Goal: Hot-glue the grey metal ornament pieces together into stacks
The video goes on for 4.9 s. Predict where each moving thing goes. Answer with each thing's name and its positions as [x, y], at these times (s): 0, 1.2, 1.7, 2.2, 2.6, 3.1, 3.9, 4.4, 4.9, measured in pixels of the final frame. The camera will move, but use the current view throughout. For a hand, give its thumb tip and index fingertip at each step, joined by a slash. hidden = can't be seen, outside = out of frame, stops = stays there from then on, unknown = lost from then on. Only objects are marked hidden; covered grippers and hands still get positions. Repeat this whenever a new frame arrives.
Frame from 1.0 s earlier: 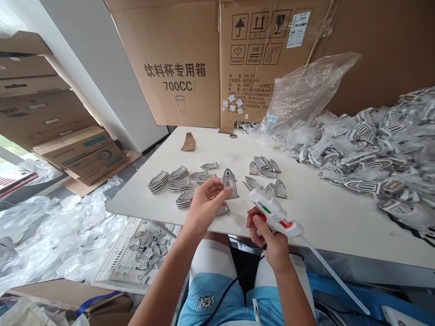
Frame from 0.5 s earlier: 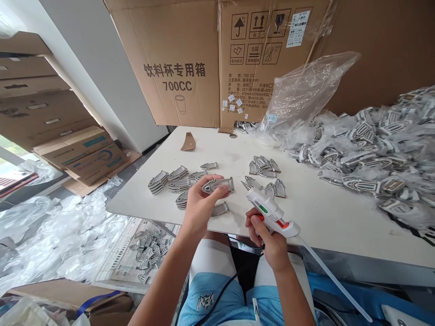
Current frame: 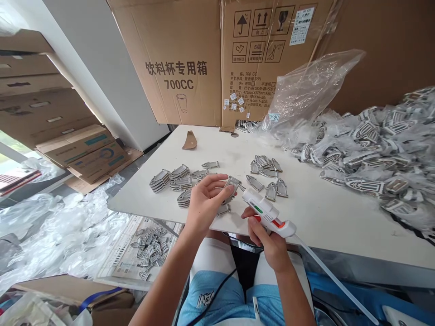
white hot glue gun: [266, 212] [263, 212] [263, 212] [262, 209] [260, 207] [277, 202] [289, 202] [289, 202] [308, 210]
grey arch-shaped metal ornament piece: [230, 188] [229, 192] [228, 193] [226, 191] [224, 185] [203, 177] [219, 204] stops
left hand: [237, 186]/[229, 179] [235, 187]/[227, 180] [234, 188]/[226, 182] [232, 187]/[222, 183] [229, 188]/[227, 185] [206, 175]/[201, 167] [224, 201]/[227, 202] [225, 201]/[228, 204] [222, 200]/[225, 201]

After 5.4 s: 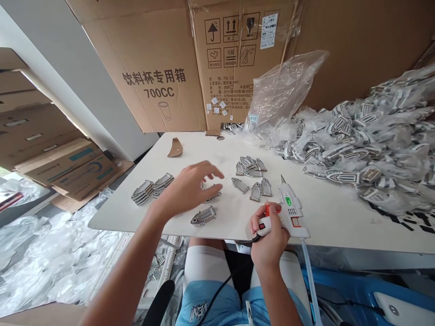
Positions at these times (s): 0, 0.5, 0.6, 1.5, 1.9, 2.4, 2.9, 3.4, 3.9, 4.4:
white hot glue gun: [291, 210] [291, 210] [290, 208] [286, 206] [282, 204] [281, 203] stops
grey arch-shaped metal ornament piece: hidden hidden hidden [237, 165] [230, 158] [226, 162] [232, 161] [236, 164] stops
left hand: [220, 185]/[223, 183] [243, 162]/[258, 160] [243, 162]/[259, 161] [238, 164]/[241, 163] [230, 157]/[233, 154] [225, 164]/[229, 161] [237, 164]/[240, 163] [239, 173]/[243, 170] [241, 177]/[241, 172] [244, 176]/[244, 171]
right hand: [270, 205]/[267, 209] [270, 204]/[266, 208] [269, 203]/[265, 206] [265, 203]/[262, 205] [262, 202]/[260, 204] [261, 202]/[259, 204] [261, 202]/[258, 203] [260, 201]/[256, 203] stops

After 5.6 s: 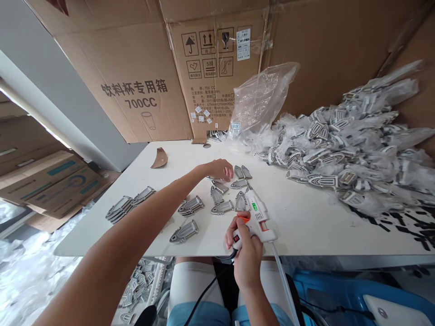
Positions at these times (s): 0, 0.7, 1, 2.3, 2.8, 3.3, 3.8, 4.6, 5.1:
white hot glue gun: [258, 216] [259, 215] [259, 215] [257, 215] [257, 216] [256, 218] [237, 223] [242, 228] [246, 242]
grey arch-shaped metal ornament piece: [223, 175] [223, 174] [223, 174] [216, 170] [216, 170] [208, 191] [198, 236] [201, 242] [194, 238]
left hand: [229, 182]/[231, 180] [228, 181]/[230, 179] [228, 181]/[230, 178] [218, 179]/[219, 172] [218, 178]/[218, 169] [213, 196]/[209, 186] [207, 242]/[197, 244] [206, 242]/[204, 234] [195, 245]/[194, 243]
right hand: [240, 217]/[237, 219] [240, 217]/[237, 219] [240, 217]/[236, 220] [239, 218]/[237, 218] [239, 218]/[236, 218] [237, 221]/[235, 221] [211, 232]/[214, 230] [214, 231]/[218, 230] [213, 245]/[223, 245]

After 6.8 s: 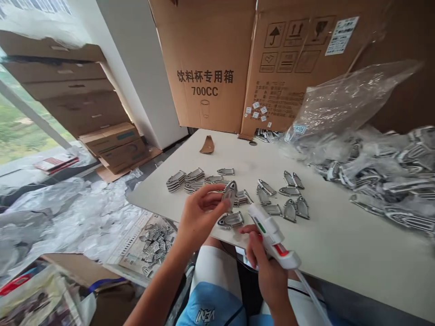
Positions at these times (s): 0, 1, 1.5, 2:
grey arch-shaped metal ornament piece: [229, 195] [235, 207] [232, 196] [227, 192]
left hand: [231, 200]/[227, 189] [241, 207]/[235, 198] [232, 203]/[237, 195] [227, 199]/[226, 189]

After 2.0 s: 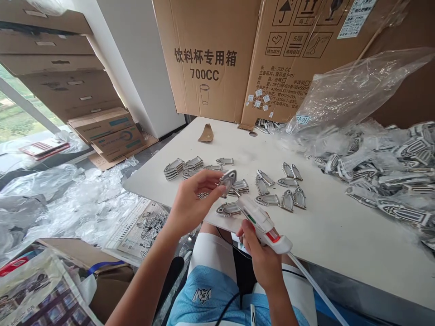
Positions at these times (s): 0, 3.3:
right hand: [245, 222]/[241, 234] [250, 217]/[248, 221]

